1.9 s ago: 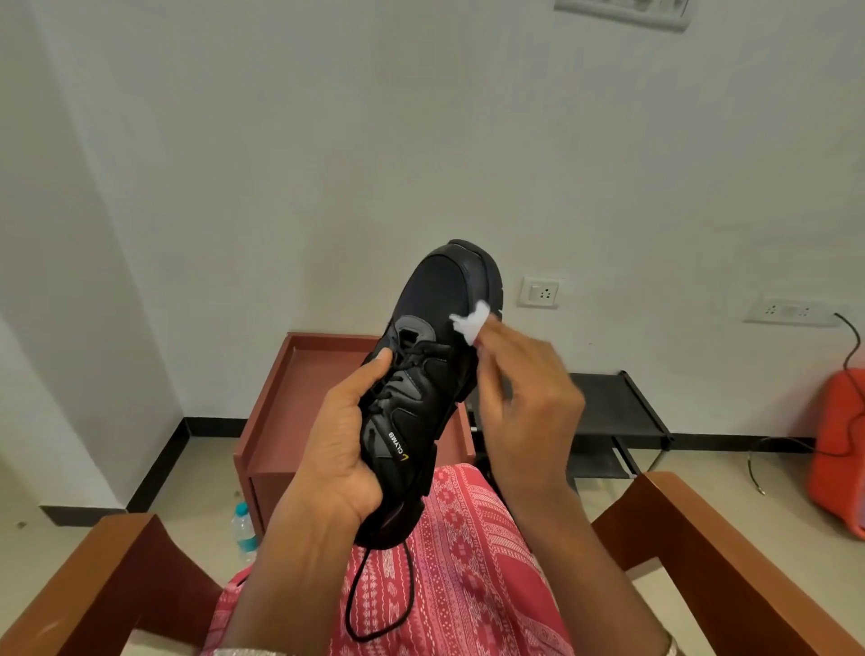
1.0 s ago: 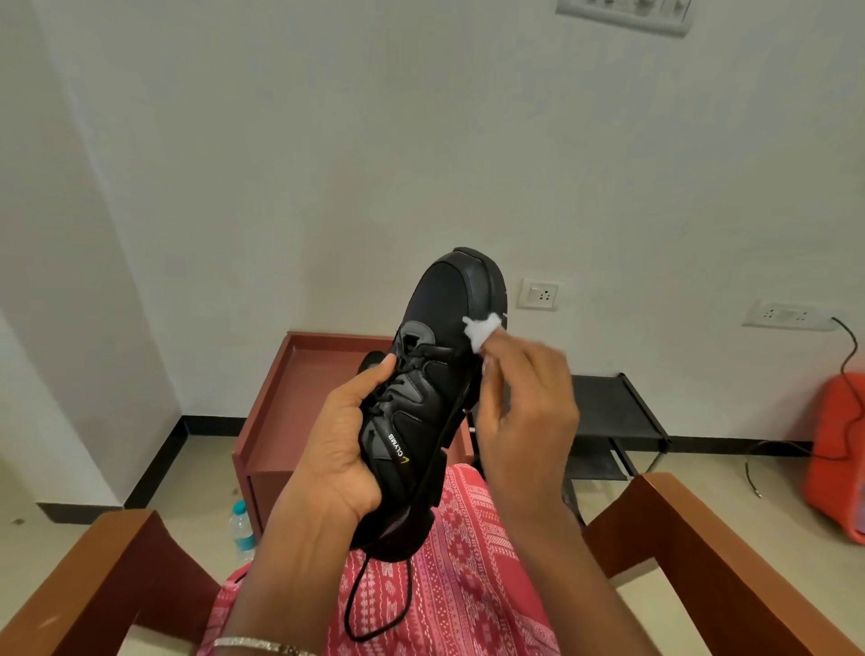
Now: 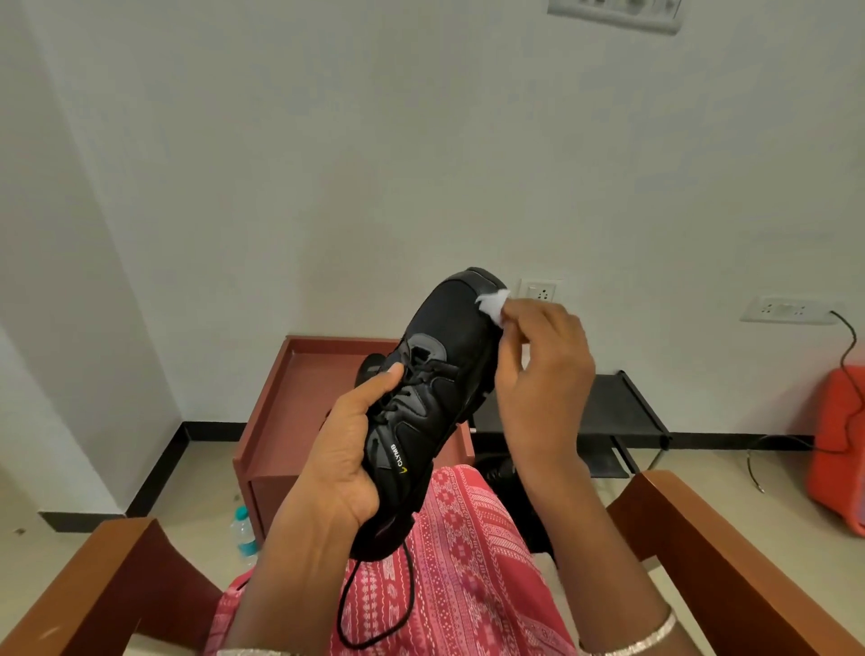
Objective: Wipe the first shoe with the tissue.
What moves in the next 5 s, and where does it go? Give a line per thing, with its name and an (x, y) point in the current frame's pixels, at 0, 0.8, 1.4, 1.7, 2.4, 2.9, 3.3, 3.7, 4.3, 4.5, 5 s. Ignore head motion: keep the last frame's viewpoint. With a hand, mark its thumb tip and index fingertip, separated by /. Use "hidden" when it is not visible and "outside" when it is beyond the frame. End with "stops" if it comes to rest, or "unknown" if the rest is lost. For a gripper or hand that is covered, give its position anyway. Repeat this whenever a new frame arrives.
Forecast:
black lace-up sneaker: (416, 403) (413, 400) (417, 408) (416, 404) (399, 409) (398, 408) (386, 405) (386, 405) (384, 397) (382, 396) (374, 395)
white tissue: (493, 306) (495, 316) (507, 302) (495, 338) (518, 305) (515, 320) (475, 365) (481, 360) (472, 376) (491, 341) (479, 355)
left hand: (414, 370)/(433, 376) (408, 367)/(428, 371) (417, 378)/(436, 383) (417, 373)/(437, 380) (416, 378)/(435, 386) (417, 384)/(437, 390) (409, 375)/(424, 386) (427, 376)/(432, 389) stops
right hand: (514, 328)/(508, 310) (509, 344)/(508, 317) (528, 332)/(523, 303) (509, 363)/(512, 335) (536, 327)/(531, 304) (524, 348)/(526, 322) (468, 403)/(471, 369) (478, 389)/(476, 361) (463, 409)/(461, 379) (486, 378)/(486, 348) (468, 392)/(464, 361)

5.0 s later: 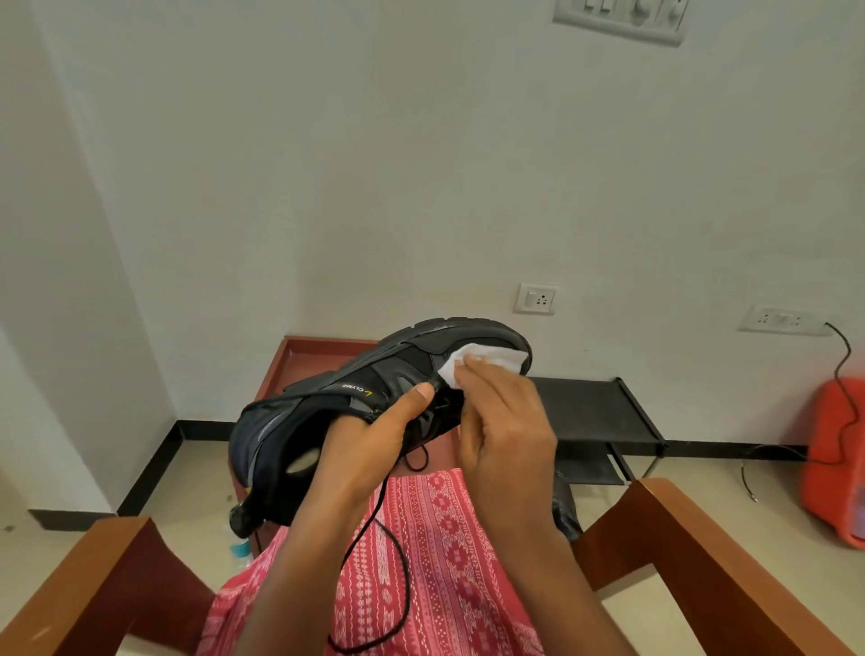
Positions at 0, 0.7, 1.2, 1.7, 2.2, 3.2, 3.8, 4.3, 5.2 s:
black lace-up sneaker: (376, 399) (378, 392) (377, 392) (368, 398) (389, 396) (390, 399) (404, 403) (380, 407) (384, 408)
white tissue: (481, 361) (523, 336) (499, 345) (467, 371) (529, 325) (492, 338) (552, 353) (519, 356) (465, 351)
left hand: (429, 386)/(423, 380) (436, 387)/(433, 386) (435, 392)/(431, 391) (431, 394)/(425, 397) (456, 401)/(452, 392) (457, 406)/(450, 394) (447, 407)/(442, 390) (451, 415)/(443, 414) (441, 415)/(438, 420)
right hand: (470, 398)/(466, 367) (524, 377)/(523, 329) (491, 399)/(481, 343) (475, 390)/(464, 363) (521, 362)/(509, 326) (496, 396)/(474, 336) (534, 398)/(569, 347) (510, 387)/(494, 339) (452, 412)/(433, 348)

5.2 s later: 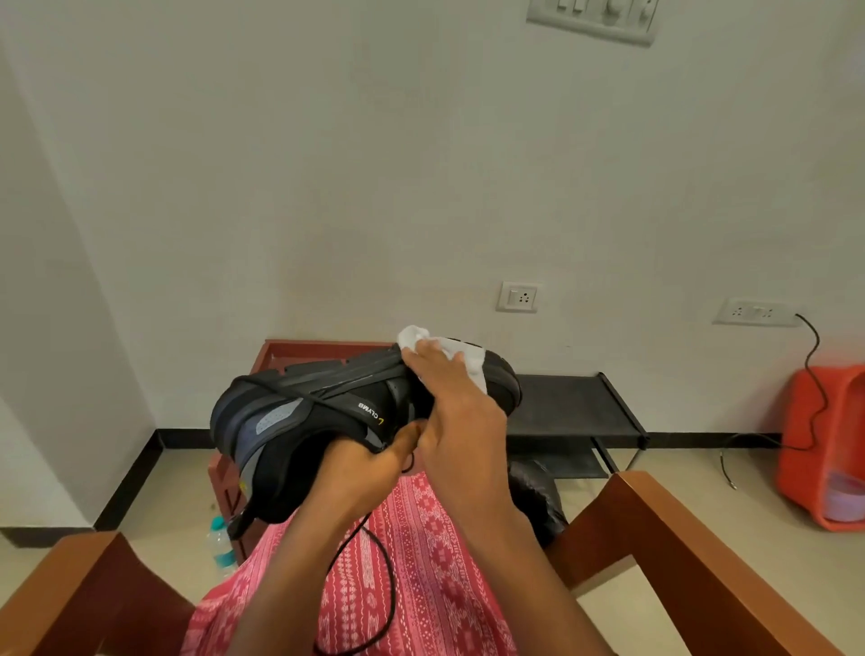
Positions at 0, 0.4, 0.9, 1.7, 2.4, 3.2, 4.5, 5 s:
black lace-up sneaker: (362, 411) (353, 408) (361, 409) (354, 405) (381, 410) (352, 410) (358, 411) (352, 414)
white tissue: (443, 352) (504, 354) (452, 351) (463, 348) (500, 363) (480, 338) (439, 349) (453, 350)
left hand: (421, 416)/(417, 421) (414, 412)/(407, 396) (427, 420)/(422, 411) (424, 415)/(411, 400) (398, 404)/(409, 399) (409, 414)/(401, 407) (373, 371)/(416, 427) (379, 377)/(413, 404)
right hand: (432, 413)/(411, 350) (512, 400)/(510, 348) (457, 410)/(432, 353) (468, 407)/(451, 347) (479, 418)/(510, 359) (479, 386)/(462, 337) (455, 401)/(439, 349) (466, 403)/(451, 350)

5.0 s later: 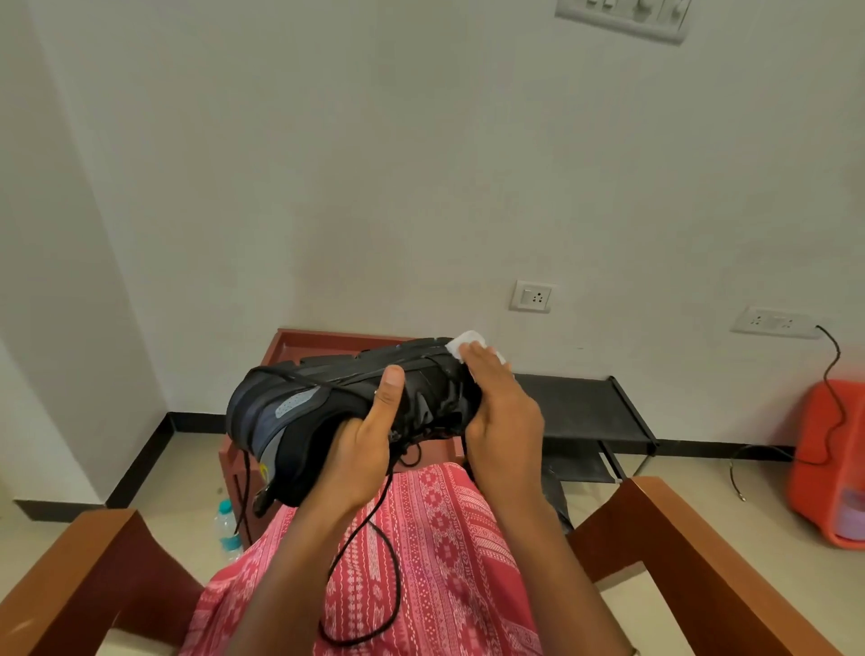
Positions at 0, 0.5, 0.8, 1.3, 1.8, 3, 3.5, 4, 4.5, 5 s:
white tissue: (469, 346) (430, 353) (429, 364) (430, 384) (427, 375) (399, 390) (377, 355) (369, 369) (358, 369) (362, 366)
left hand: (396, 370)/(428, 398) (388, 367)/(420, 381) (391, 365)/(423, 379) (395, 358)/(425, 419) (393, 367)/(435, 401) (386, 361)/(431, 403) (356, 361)/(419, 412) (379, 368)/(419, 418) (386, 377)/(423, 391) (404, 392)/(430, 377)
right hand: (480, 401)/(467, 347) (443, 409)/(425, 353) (433, 445)/(417, 365) (438, 415)/(435, 383) (442, 393)/(432, 372) (408, 397)/(403, 374) (384, 373)/(372, 363) (395, 367)/(376, 367) (371, 357)/(355, 354) (378, 358)/(358, 356)

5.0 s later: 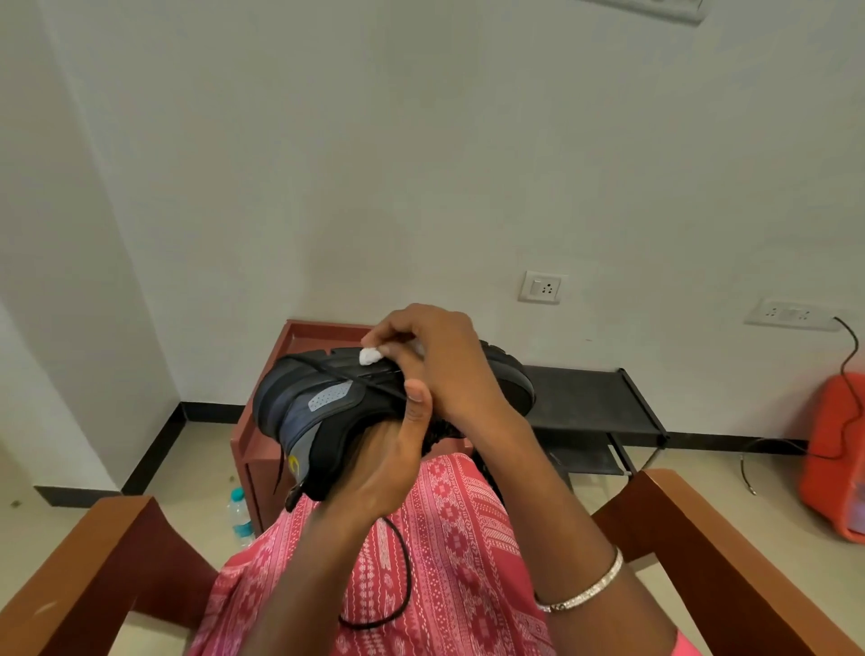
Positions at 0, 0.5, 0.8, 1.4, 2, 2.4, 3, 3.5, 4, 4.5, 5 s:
black lace-up sneaker: (384, 395) (380, 394) (384, 395) (405, 402) (418, 406) (408, 405) (403, 402) (403, 403) (405, 408) (409, 407) (412, 408)
white tissue: (372, 356) (403, 350) (402, 342) (352, 352) (360, 355) (424, 362) (444, 356) (408, 360) (357, 363) (401, 364) (456, 370)
left hand: (415, 381)/(440, 367) (425, 393)/(455, 393) (422, 393)/(431, 436) (442, 400)/(464, 400) (452, 410)/(470, 394) (446, 404)/(471, 388) (449, 417)/(404, 438) (440, 411)/(458, 392) (440, 409)/(455, 382) (446, 411)/(460, 383) (433, 403)/(455, 380)
right hand: (387, 347)/(368, 345) (416, 337)/(397, 339) (418, 340)/(400, 341) (366, 356)/(354, 353) (366, 355)/(363, 358) (430, 354)/(426, 359) (453, 357)/(450, 359) (433, 373)/(409, 368) (394, 381)/(364, 379) (429, 382)/(405, 379) (480, 386)/(458, 382)

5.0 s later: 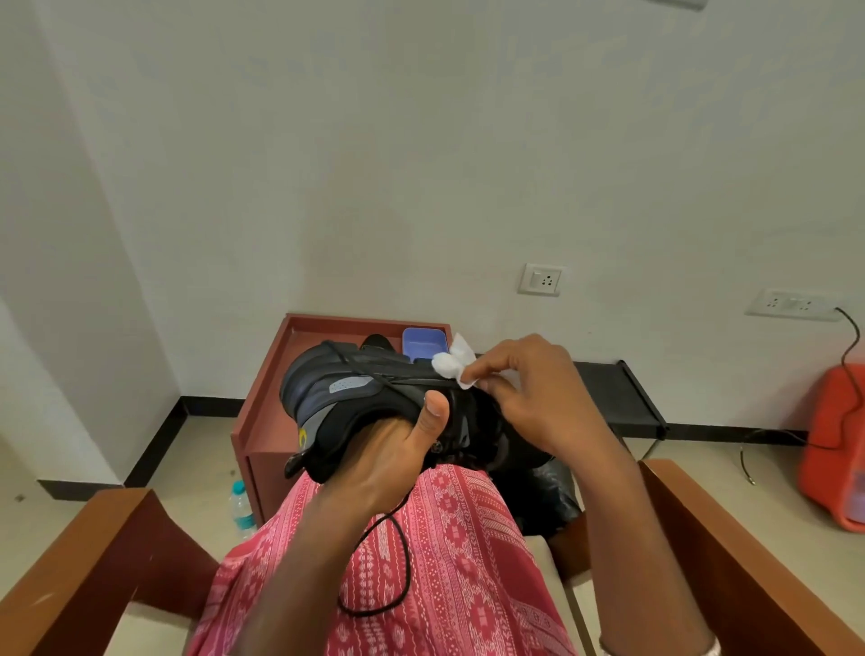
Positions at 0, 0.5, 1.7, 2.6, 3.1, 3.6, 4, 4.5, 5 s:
black lace-up sneaker: (409, 399) (403, 396) (394, 398) (397, 395) (393, 394) (407, 398) stops
white tissue: (454, 361) (440, 361) (444, 361) (376, 365) (386, 367) (418, 382) (407, 385) (375, 365) (430, 363)
left hand: (430, 393)/(453, 371) (419, 384)/(452, 372) (405, 376)/(441, 367) (394, 375)/(435, 357) (381, 369)/(439, 366) (392, 361)/(463, 360) (390, 361)/(467, 369) (407, 370)/(452, 358) (386, 358)/(454, 357)
right hand: (478, 377)/(456, 373) (477, 370)/(456, 362) (479, 398)/(449, 362) (425, 425)/(387, 359) (434, 444)/(392, 374) (425, 387)/(415, 349) (425, 381)/(412, 372) (385, 356)/(372, 347) (450, 374)/(441, 362)

